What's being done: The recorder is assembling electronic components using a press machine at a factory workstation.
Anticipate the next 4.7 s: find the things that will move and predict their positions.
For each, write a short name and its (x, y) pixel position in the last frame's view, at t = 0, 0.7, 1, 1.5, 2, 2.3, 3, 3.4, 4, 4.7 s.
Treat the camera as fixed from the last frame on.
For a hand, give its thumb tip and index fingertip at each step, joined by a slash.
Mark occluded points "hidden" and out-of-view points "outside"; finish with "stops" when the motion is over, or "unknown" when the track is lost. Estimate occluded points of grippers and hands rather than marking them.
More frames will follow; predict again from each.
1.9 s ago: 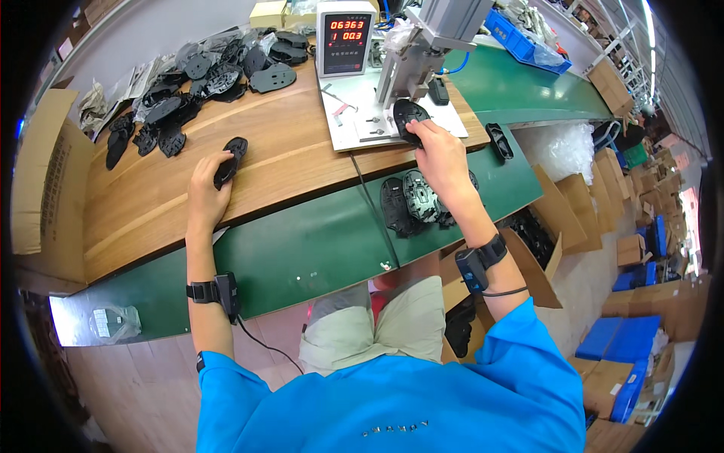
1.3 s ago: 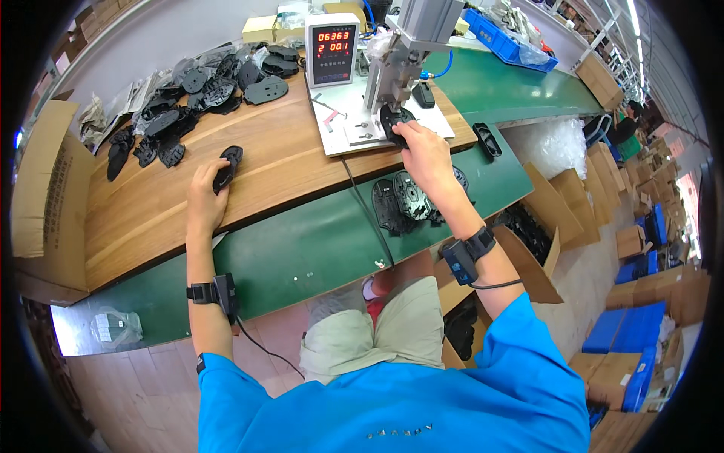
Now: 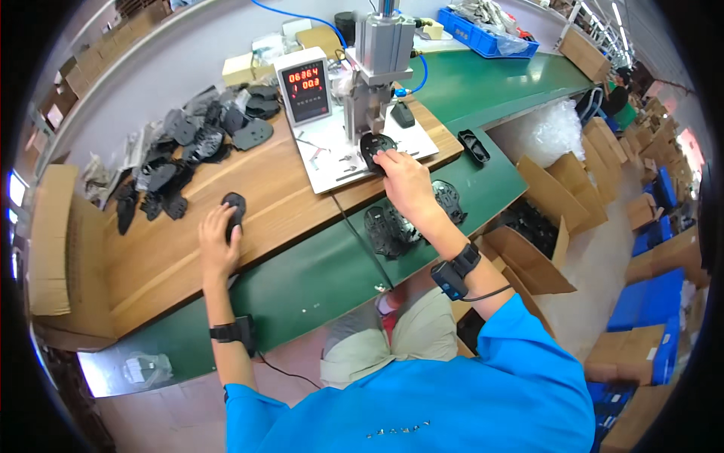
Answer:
black plastic mouse base: (377, 152) (373, 231) (377, 229) (428, 210) (416, 223) (425, 235) (432, 215) (409, 218) (392, 208) (489, 292)
bunch of black mouse bases: (409, 221) (409, 221) (409, 221) (409, 221) (406, 241) (422, 251) (424, 237) (385, 225) (379, 214) (466, 304)
left hand: (233, 225)/(232, 209) (366, 218)/(366, 207) (348, 199)/(353, 198) (314, 165)/(314, 158) (402, 271)/(408, 228) (406, 272)/(424, 241) (420, 252)/(429, 222) (397, 227)/(379, 189) (354, 171)/(379, 176) (456, 284)/(452, 267)
right hand: (389, 172)/(379, 162) (393, 253)/(383, 243) (394, 252)/(386, 243) (432, 233)/(430, 214) (417, 270)/(419, 220) (437, 261)/(429, 238) (436, 248)/(439, 219) (417, 240)/(418, 216) (407, 234)/(415, 214) (489, 308)/(483, 296)

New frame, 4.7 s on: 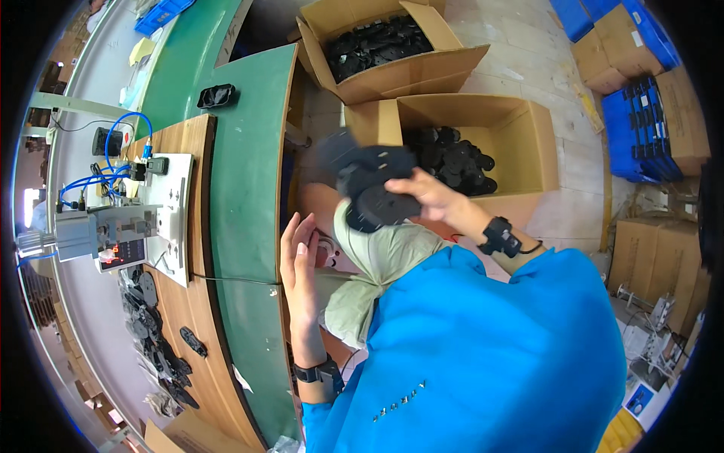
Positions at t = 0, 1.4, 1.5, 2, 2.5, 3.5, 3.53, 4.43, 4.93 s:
black plastic mouse base: (193, 341) (198, 364) (193, 363) (191, 378) (194, 334) (199, 334) (200, 334) (206, 345) (180, 325)
black plastic mouse base: hidden (195, 350) (195, 350) (186, 306) (170, 219) (167, 234) (166, 235) (157, 242) (155, 241)
left hand: (297, 244)/(296, 216) (201, 363)/(192, 368) (196, 365)/(189, 368) (194, 382)/(189, 384) (206, 354)/(187, 343) (212, 349)/(192, 341) (212, 349)/(192, 341) (211, 355)/(199, 345) (188, 337)/(173, 329)
right hand: (389, 185)/(376, 176) (247, 346)/(222, 353) (237, 357)/(201, 364) (208, 300)/(189, 312) (191, 210)/(174, 217) (190, 215)/(174, 218) (190, 215)/(175, 218) (189, 227)/(182, 230) (189, 234)/(182, 237)

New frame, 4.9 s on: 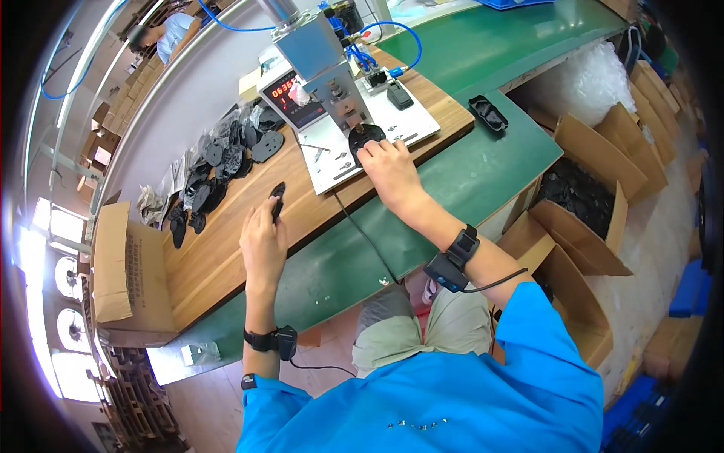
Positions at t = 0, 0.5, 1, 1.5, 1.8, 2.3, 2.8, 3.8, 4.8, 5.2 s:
black plastic mouse base: (276, 202) (360, 143) (365, 144) (369, 146) (367, 146) (364, 147) (367, 145) (372, 145) (445, 176) (447, 174)
black plastic mouse base: (366, 144) (416, 199) (409, 208) stops
black plastic mouse base: (267, 146) (267, 146) (267, 146) (267, 146) (267, 146) (269, 153) (273, 159) (295, 230) (313, 207) (364, 146)
left hand: (275, 220)/(273, 200) (361, 167)/(372, 140) (366, 166)/(374, 132) (302, 166)/(287, 144) (275, 167)/(264, 160) (276, 166)/(259, 159) (270, 164)/(266, 156) (306, 247)/(297, 218) (313, 228)/(316, 204) (367, 167)/(375, 144)
right hand: (373, 165)/(366, 159) (419, 218)/(414, 202) (407, 194)/(400, 168) (381, 157)/(375, 150) (379, 156)/(374, 150) (379, 154)/(373, 150) (380, 155)/(376, 152) (388, 159)/(376, 149) (449, 192)/(450, 170) (450, 194)/(449, 176)

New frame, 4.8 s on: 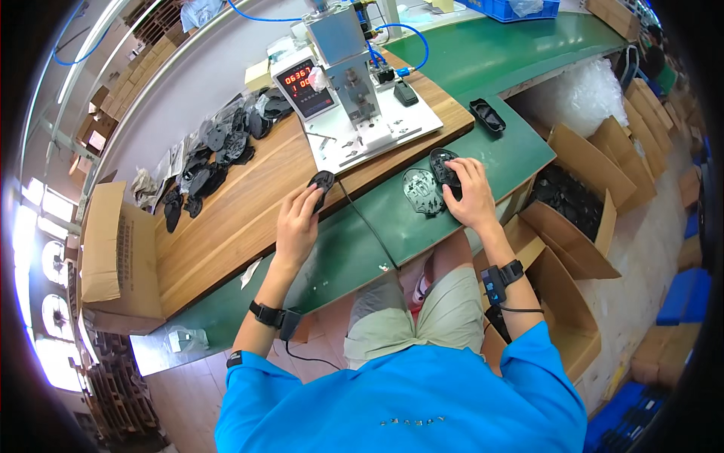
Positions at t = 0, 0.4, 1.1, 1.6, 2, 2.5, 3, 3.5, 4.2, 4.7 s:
black plastic mouse base: (319, 189) (372, 134) (374, 130) (373, 132) (372, 130) (371, 131) (371, 131) (392, 145) (389, 246) (387, 239)
left hand: (315, 214)/(320, 189) (372, 157)/(382, 135) (382, 152)/(386, 130) (379, 159)/(385, 132) (379, 160)/(381, 136) (378, 160)/(381, 141) (381, 161)/(381, 142) (388, 183)/(396, 159) (378, 238)/(379, 234) (360, 217)/(366, 203)

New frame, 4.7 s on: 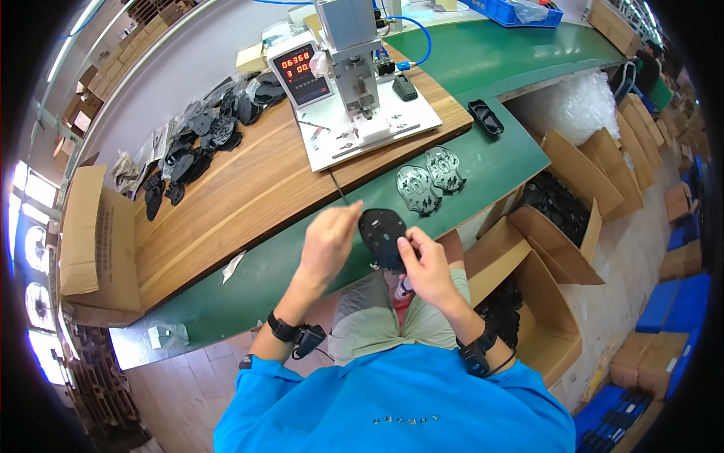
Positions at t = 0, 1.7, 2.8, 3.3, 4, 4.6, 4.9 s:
black plastic mouse base: (445, 169) (445, 169) (476, 190) (515, 277) hidden hidden hidden
black plastic mouse base: (417, 189) (417, 189) (445, 219) (517, 281) hidden hidden hidden
black plastic mouse base: (384, 238) (441, 189) (472, 208) (517, 279) hidden hidden hidden
black plastic mouse base: hidden hidden (243, 157) (249, 169) (217, 181) (254, 192) (317, 166)
small bunch of black plastic plates: hidden hidden (248, 151) (261, 161) (256, 170) stops
left hand: (353, 213)/(360, 199) (294, 174)/(290, 162) (252, 167)/(239, 148) (255, 181)/(240, 157) (224, 186)/(214, 178) (244, 202)/(245, 177) (244, 196)/(234, 170)
right hand: (402, 237)/(403, 247) (432, 225)/(432, 197) (462, 240)/(462, 223) (516, 292)/(521, 283) (466, 263)/(460, 255) (270, 208)/(246, 185) (342, 188)/(319, 168)

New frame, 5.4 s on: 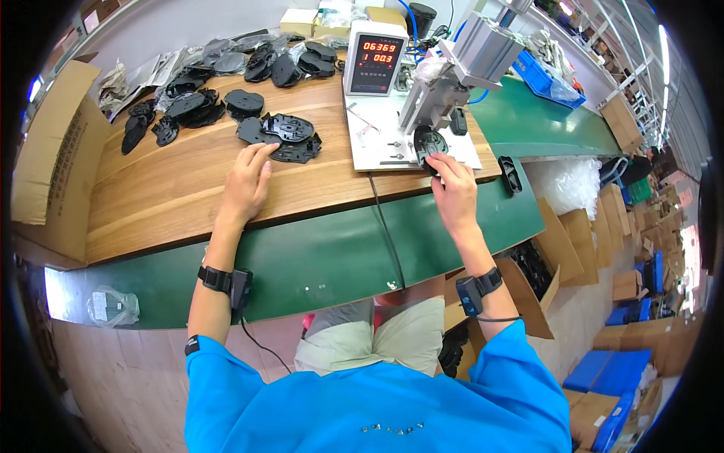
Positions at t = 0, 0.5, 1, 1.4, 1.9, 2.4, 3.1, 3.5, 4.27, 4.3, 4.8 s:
black plastic mouse base: (431, 149) (431, 151) (424, 147) (423, 147) (424, 147) (424, 147) (434, 162) (401, 248) (468, 369) (469, 372) (460, 372)
black plastic mouse base: (287, 127) (287, 127) (287, 127) (277, 129) (267, 152) (283, 200) (326, 169) stops
left hand: (266, 163)/(274, 145) (266, 165)/(272, 145) (252, 145)/(264, 115) (275, 128)/(264, 127) (257, 183)/(262, 166) (273, 232)/(286, 210) (325, 203)/(337, 179) (393, 235)/(382, 237) (461, 336)/(461, 334) (465, 337)/(465, 335) (439, 320)/(444, 320)
right hand: (438, 178)/(432, 158) (438, 178)/(431, 160) (433, 173)/(426, 160) (429, 171)/(423, 157) (431, 164)/(426, 160) (429, 164)/(424, 162) (432, 185)/(433, 173) (418, 280)/(414, 272) (461, 386)/(465, 377) (464, 388)/(468, 379) (459, 383)/(461, 374)

